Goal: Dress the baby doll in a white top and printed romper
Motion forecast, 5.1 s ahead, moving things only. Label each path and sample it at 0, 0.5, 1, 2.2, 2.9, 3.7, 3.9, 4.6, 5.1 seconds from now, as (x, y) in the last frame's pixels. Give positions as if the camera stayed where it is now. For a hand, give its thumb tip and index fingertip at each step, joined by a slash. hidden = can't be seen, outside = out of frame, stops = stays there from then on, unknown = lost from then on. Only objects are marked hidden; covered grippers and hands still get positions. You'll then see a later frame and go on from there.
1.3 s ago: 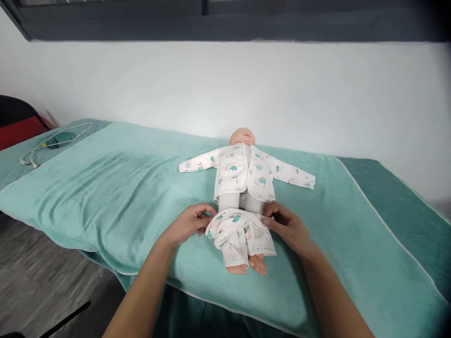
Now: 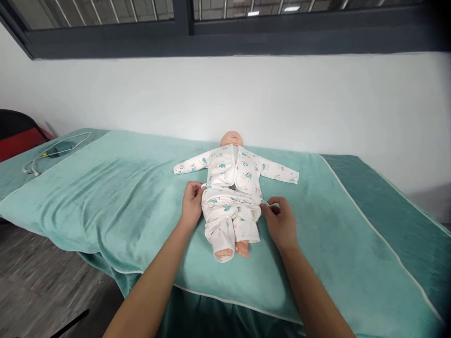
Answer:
white printed long-sleeved baby top: (234, 168) (234, 168) (233, 168) (232, 173) (230, 172) (232, 177) (231, 177) (231, 174) (231, 170)
left hand: (205, 187)/(202, 187) (208, 195)/(210, 194) (215, 182)/(213, 178) (170, 180)/(174, 183) (185, 173)/(185, 169) (194, 154)/(193, 155) (191, 157)/(191, 155) (174, 171)/(171, 172) (202, 187)/(204, 189)
right hand: (262, 202)/(267, 204) (254, 204)/(252, 205) (257, 196)/(253, 188) (303, 202)/(298, 214) (267, 179)/(268, 168) (271, 158)/(273, 160) (271, 161)/(270, 155) (251, 205)/(243, 198) (255, 204)/(251, 204)

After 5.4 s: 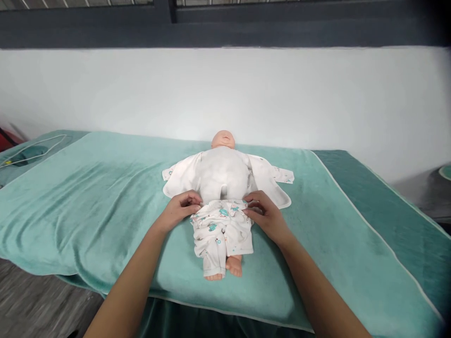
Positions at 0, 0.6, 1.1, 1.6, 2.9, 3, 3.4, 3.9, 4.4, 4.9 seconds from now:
white printed romper pants: (223, 231) (223, 226) (223, 210) (223, 213) (223, 214) (223, 214) (223, 213) (222, 214) (221, 208) (223, 205)
left hand: (201, 205)/(201, 202) (201, 198)/(199, 200) (201, 168)/(200, 171) (211, 175)/(212, 174) (203, 174)/(203, 169) (204, 177)/(203, 169) (200, 169)/(201, 166) (213, 174)/(210, 170) (208, 157)/(205, 158) (212, 154)/(211, 156)
right hand: (244, 209)/(245, 201) (250, 197)/(254, 195) (245, 170)/(245, 172) (242, 181)/(241, 176) (247, 178)/(244, 175) (246, 179)/(244, 175) (246, 175)/(248, 173) (239, 174)/(240, 170) (232, 157)/(236, 158) (234, 155)/(237, 161)

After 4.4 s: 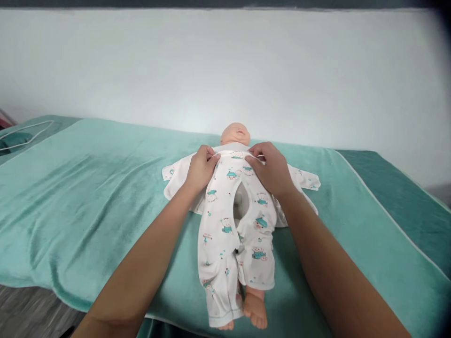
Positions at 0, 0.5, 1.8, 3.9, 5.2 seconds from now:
white printed romper pants: (236, 223) (237, 219) (237, 214) (236, 210) (238, 223)
left hand: (218, 155)/(214, 156) (223, 151)/(222, 153) (210, 169)/(215, 156) unknown
right hand: (249, 157)/(254, 158) (250, 154)/(254, 162) (262, 165)/(254, 160) (252, 173)/(249, 172) (257, 170)/(255, 174)

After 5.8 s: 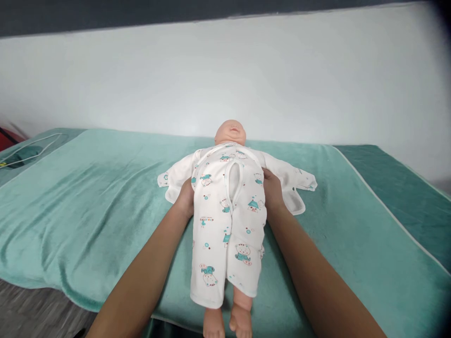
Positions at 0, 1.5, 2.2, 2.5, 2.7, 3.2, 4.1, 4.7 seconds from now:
white printed romper pants: (228, 219) (230, 219) (230, 220) (230, 220) (228, 223) (228, 219) (228, 235) (230, 225)
right hand: (253, 173)/(249, 172) (247, 155)/(241, 153) (260, 221)/(250, 204) (258, 260)/(257, 251) (227, 305)/(227, 304) (221, 291)/(214, 299) outside (259, 288)/(254, 282)

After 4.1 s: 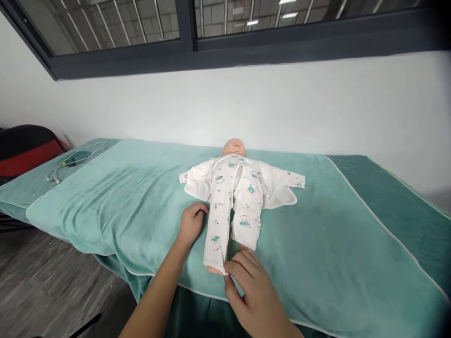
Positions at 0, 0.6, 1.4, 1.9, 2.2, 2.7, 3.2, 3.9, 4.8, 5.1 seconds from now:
left hand: (201, 212)/(208, 213) (201, 212)/(209, 213) (212, 206)/(215, 199) (216, 188)/(219, 187) (220, 190)/(220, 186) (223, 195)/(225, 183) (210, 201)/(210, 208) (201, 202)/(208, 203) (197, 196)/(203, 197) (197, 196)/(203, 196)
right hand: (231, 272)/(224, 278) (255, 248)/(252, 244) (270, 215)/(256, 207) (252, 204)/(249, 202) (251, 207)/(251, 211) (250, 207)/(249, 208) (248, 210)/(247, 212) (274, 194)/(272, 200) (252, 174)/(253, 175) (244, 201)/(241, 193)

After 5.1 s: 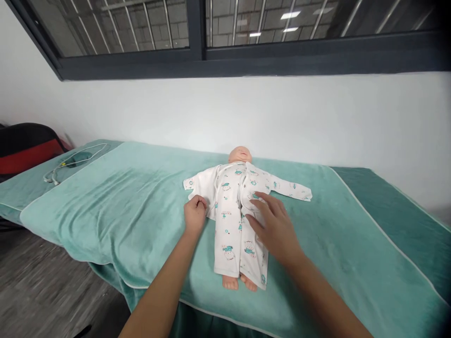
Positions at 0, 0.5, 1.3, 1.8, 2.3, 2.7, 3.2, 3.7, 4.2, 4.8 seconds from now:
left hand: (201, 205)/(206, 205) (196, 199)/(198, 193) (227, 175)/(230, 174) (231, 199)/(240, 196) (221, 177)/(219, 191) (243, 161)/(243, 163) (241, 156)/(242, 159) (243, 161)/(242, 160) (242, 163)/(242, 159) (238, 167)/(246, 164)
right hand: (251, 214)/(248, 205) (261, 201)/(260, 207) (243, 175)/(243, 165) (250, 172)/(248, 169) (246, 161)/(249, 167) (247, 162)/(247, 166) (247, 158)/(245, 159) (243, 162)/(244, 162) (241, 167)/(240, 159) (244, 176)/(243, 168)

